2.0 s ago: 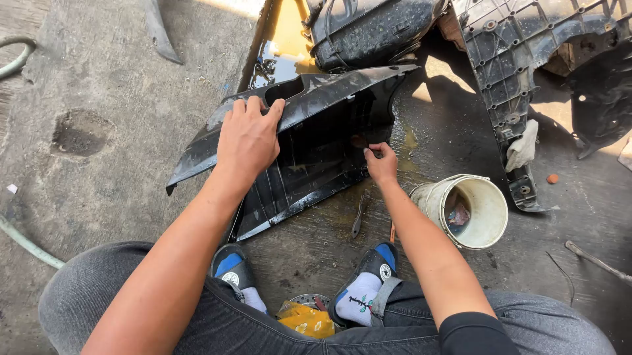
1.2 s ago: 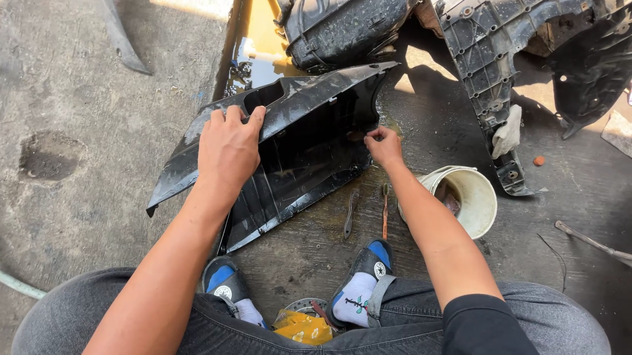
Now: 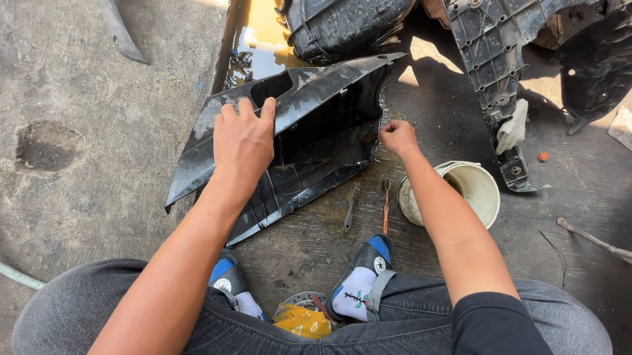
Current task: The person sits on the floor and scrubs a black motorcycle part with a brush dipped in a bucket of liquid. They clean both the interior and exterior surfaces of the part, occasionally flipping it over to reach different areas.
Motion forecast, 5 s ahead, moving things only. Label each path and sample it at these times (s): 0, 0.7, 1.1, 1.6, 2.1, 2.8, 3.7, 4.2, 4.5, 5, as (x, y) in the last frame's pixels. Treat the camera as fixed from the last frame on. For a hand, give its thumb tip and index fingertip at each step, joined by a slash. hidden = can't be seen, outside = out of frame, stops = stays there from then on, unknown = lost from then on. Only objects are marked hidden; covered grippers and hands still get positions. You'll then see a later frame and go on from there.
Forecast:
paintbrush with dark handle: (386, 129) (392, 124) (386, 137) (390, 141) (388, 148) (376, 148) (430, 150) (434, 197) (418, 174) (388, 128)
left hand: (259, 125)/(269, 100) (260, 127)/(268, 101) (275, 137)/(265, 101) (274, 139)/(262, 102) (276, 140)/(262, 102) (277, 140)/(262, 101) (277, 138)/(263, 97) (271, 129)/(263, 90) (270, 133)/(259, 95) (274, 140)/(259, 100)
right hand: (382, 135)/(380, 135) (392, 129)/(389, 124) (385, 143)/(383, 141) (389, 146)/(388, 142) (385, 153)/(383, 149) (373, 148)/(371, 147) (440, 147)/(436, 144) (434, 194)/(431, 191) (433, 203)/(430, 198) (387, 134)/(386, 127)

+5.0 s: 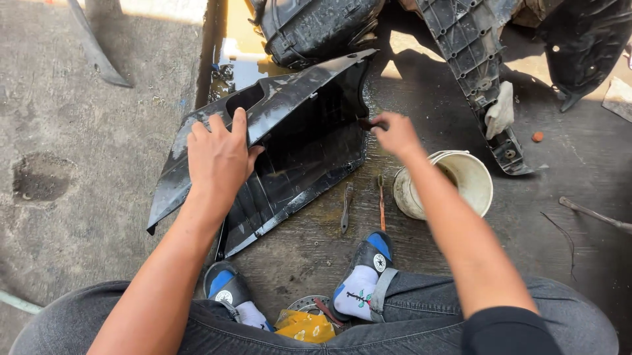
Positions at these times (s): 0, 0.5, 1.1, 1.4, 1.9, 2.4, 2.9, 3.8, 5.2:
paintbrush with dark handle: (374, 124) (343, 142) (336, 158) (340, 151) (315, 124) (316, 132) (302, 124) (310, 122) (331, 141)
right hand: (374, 130)/(372, 123) (340, 154)/(340, 147) (337, 165)/(333, 158) (342, 166)/(339, 158) (309, 143)/(310, 136) (305, 147)/(307, 138) (297, 142)/(294, 136) (298, 141)/(300, 134) (325, 161)/(324, 154)

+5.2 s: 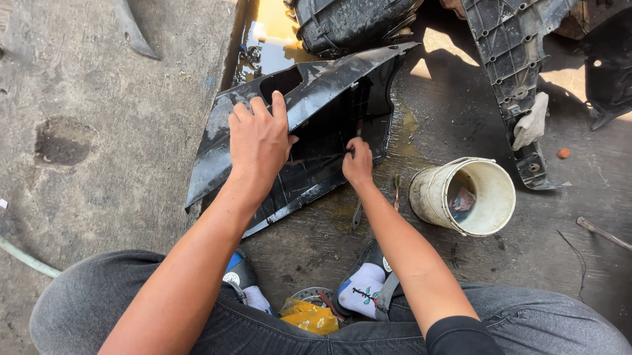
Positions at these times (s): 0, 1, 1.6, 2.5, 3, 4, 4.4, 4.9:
paintbrush with dark handle: (357, 136) (401, 123) (399, 128) (377, 157) (368, 149) (340, 172) (308, 176) (358, 154)
left hand: (290, 138)/(272, 95) (289, 136)/(274, 92) (289, 137)/(274, 90) (269, 119)/(271, 92) (269, 118)/(269, 92) (279, 115)/(282, 90) stops
right hand: (348, 156)/(348, 148) (399, 133)/(396, 124) (407, 136)/(394, 136) (383, 166)/(373, 163) (365, 149)/(361, 150) (341, 175)/(335, 169) (308, 183)/(303, 179) (353, 149)/(349, 147)

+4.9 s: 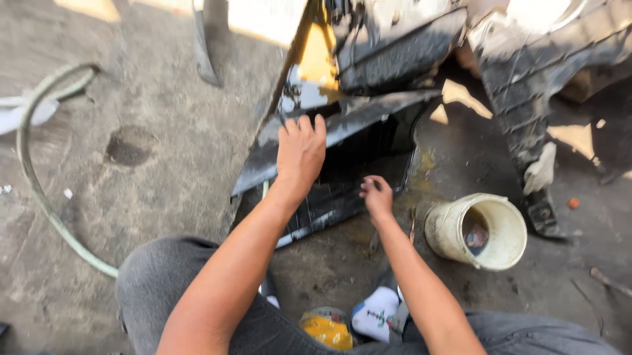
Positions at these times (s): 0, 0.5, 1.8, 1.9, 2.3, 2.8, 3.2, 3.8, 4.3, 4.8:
black plastic motorcycle fairing panel: (336, 158) (334, 169) (370, 139) (370, 140) (358, 148) (351, 140) (351, 135) (357, 137) (361, 136) (364, 125)
paintbrush with dark handle: (374, 184) hidden hidden hidden hidden (414, 182) (478, 210) (451, 222) (462, 108) (344, 162)
left hand: (313, 134)/(315, 116) (343, 168)/(323, 129) (303, 146)/(293, 147) (308, 152)/(298, 154) (325, 150)/(316, 143) (307, 128)/(297, 124) (295, 114)/(287, 113) (289, 111)/(292, 130) (307, 99)/(318, 119) (306, 106)/(311, 114)
right hand: (369, 179)/(366, 177) (393, 119)/(400, 122) (431, 159)/(428, 164) (429, 168)/(425, 172) (414, 179)/(408, 186) (420, 167)/(413, 176) (482, 199)/(476, 204) (453, 217)/(449, 225) (460, 124)/(458, 100) (343, 171)/(336, 165)

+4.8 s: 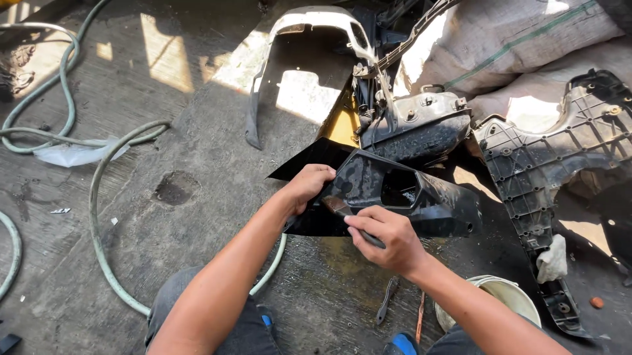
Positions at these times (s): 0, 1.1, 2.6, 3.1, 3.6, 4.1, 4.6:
paintbrush with dark handle: (354, 220) (380, 188) (386, 203) (380, 193) (380, 217) (407, 197) (389, 202)
right hand: (351, 228)/(346, 222) (382, 194)/(375, 188) (385, 211)/(379, 204) (380, 201)/(375, 194) (379, 226)/(372, 219) (407, 203)/(401, 195) (390, 211)/(383, 203)

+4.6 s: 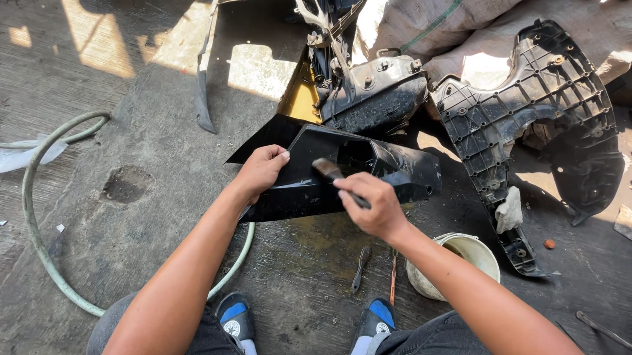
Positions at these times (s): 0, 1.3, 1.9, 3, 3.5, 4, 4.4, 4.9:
paintbrush with dark handle: (341, 181) (385, 142) (387, 143) (359, 180) (309, 205) (292, 213) (280, 230) (287, 233)
right hand: (343, 190)/(334, 184) (387, 149)/(382, 140) (386, 145)/(382, 143) (358, 185)/(353, 179) (315, 214)/(306, 205) (294, 224)/(289, 212) (283, 244)/(277, 235) (291, 244)/(285, 236)

